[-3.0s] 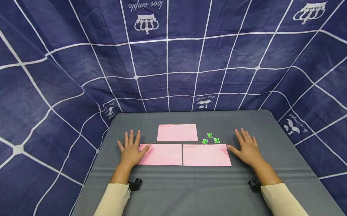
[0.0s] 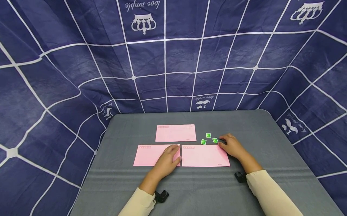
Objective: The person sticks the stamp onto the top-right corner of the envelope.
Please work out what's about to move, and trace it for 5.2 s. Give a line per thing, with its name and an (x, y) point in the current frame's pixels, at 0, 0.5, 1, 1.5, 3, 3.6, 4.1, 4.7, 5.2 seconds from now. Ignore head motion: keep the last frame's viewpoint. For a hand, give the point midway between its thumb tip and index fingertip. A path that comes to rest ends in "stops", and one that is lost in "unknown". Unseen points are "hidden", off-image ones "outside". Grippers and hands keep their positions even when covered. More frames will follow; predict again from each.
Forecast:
left hand: (179, 153) (185, 156) (190, 157) (193, 158) (195, 161) stops

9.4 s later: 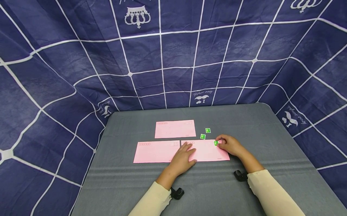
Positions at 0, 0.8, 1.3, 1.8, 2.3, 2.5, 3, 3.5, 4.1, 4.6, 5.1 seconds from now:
right hand: (216, 144) (217, 142) (219, 138) (218, 138) (215, 138) (213, 139) (211, 139) (208, 138) (207, 137) stops

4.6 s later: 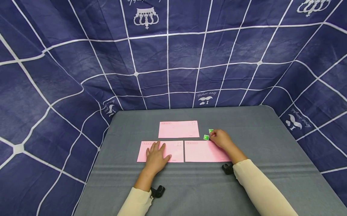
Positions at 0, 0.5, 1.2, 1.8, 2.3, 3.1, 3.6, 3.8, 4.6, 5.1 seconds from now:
green postage stamp: (206, 137) (205, 137) (206, 137) (206, 136) (201, 136) (194, 138) (190, 140) (188, 139) (181, 141) (178, 142)
right hand: (210, 138) (209, 138) (209, 136) (209, 135) (204, 135) (197, 138) (193, 139) (190, 139) (183, 141) (181, 141)

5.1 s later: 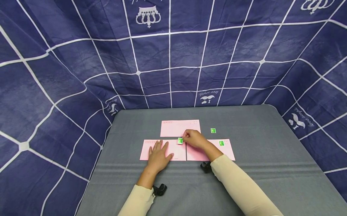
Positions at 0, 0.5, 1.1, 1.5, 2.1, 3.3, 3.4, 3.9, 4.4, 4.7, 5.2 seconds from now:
right hand: (182, 140) (181, 141) (180, 142) (180, 142) (180, 141) (176, 145) (176, 145) (177, 145) (177, 142) (180, 140) (183, 137)

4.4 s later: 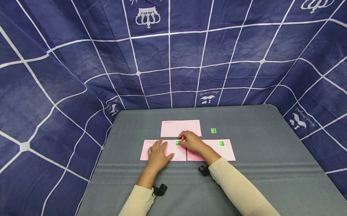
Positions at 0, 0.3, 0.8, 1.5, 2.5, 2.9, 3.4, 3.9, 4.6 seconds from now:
left hand: (168, 150) (168, 147) (168, 141) (167, 137) (173, 136) (174, 135) stops
right hand: (177, 142) (180, 140) (183, 137) (192, 137) (209, 132) (214, 132) stops

